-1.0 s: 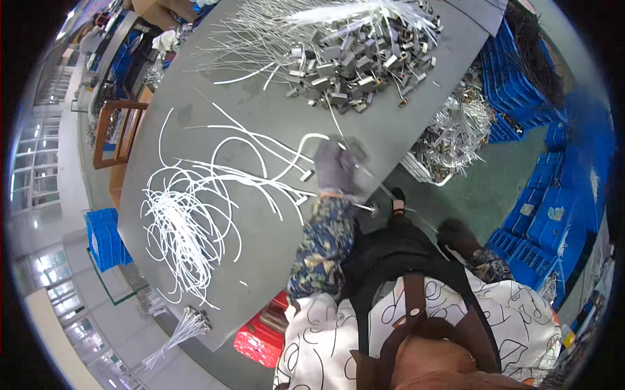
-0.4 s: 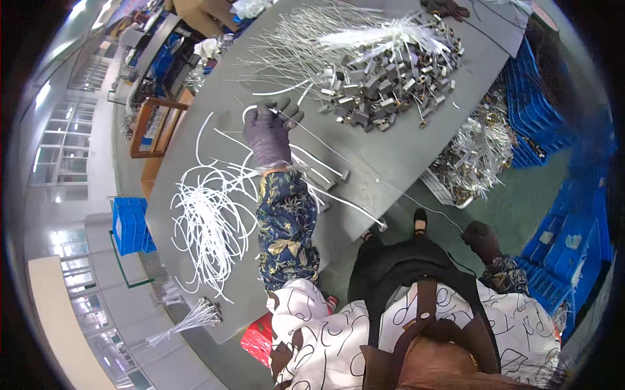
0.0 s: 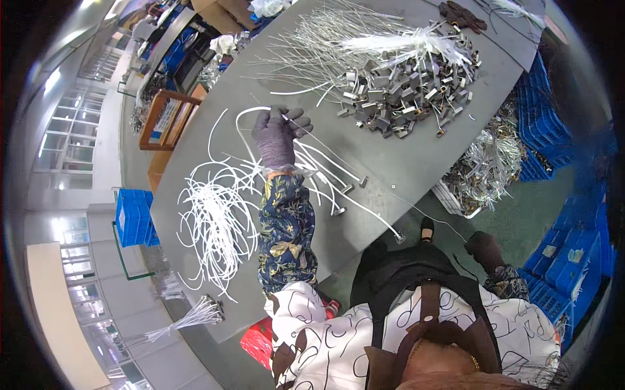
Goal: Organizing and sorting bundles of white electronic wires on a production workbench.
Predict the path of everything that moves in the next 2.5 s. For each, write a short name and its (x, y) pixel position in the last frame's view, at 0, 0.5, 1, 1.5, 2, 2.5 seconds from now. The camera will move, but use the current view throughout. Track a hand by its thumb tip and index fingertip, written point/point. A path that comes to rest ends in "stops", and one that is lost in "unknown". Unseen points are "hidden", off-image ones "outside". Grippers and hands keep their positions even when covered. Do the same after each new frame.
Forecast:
thin metal wire with gray connector: (391, 188) (392, 213) (392, 222) (393, 208) (315, 158) (315, 158)
white sleeve tube: (238, 121) (260, 145) (276, 139) (293, 157) (313, 156) (313, 156)
left hand: (278, 107)/(286, 108) (292, 138)/(295, 139) (304, 147)/(309, 149) (295, 161)/(307, 158) (324, 191)/(308, 188) (310, 203)/(314, 202)
right hand: (468, 245)/(471, 248) (473, 263)/(474, 262) (474, 270)/(474, 264) (465, 249)/(464, 247) (400, 216)/(407, 192) (381, 211)/(383, 195)

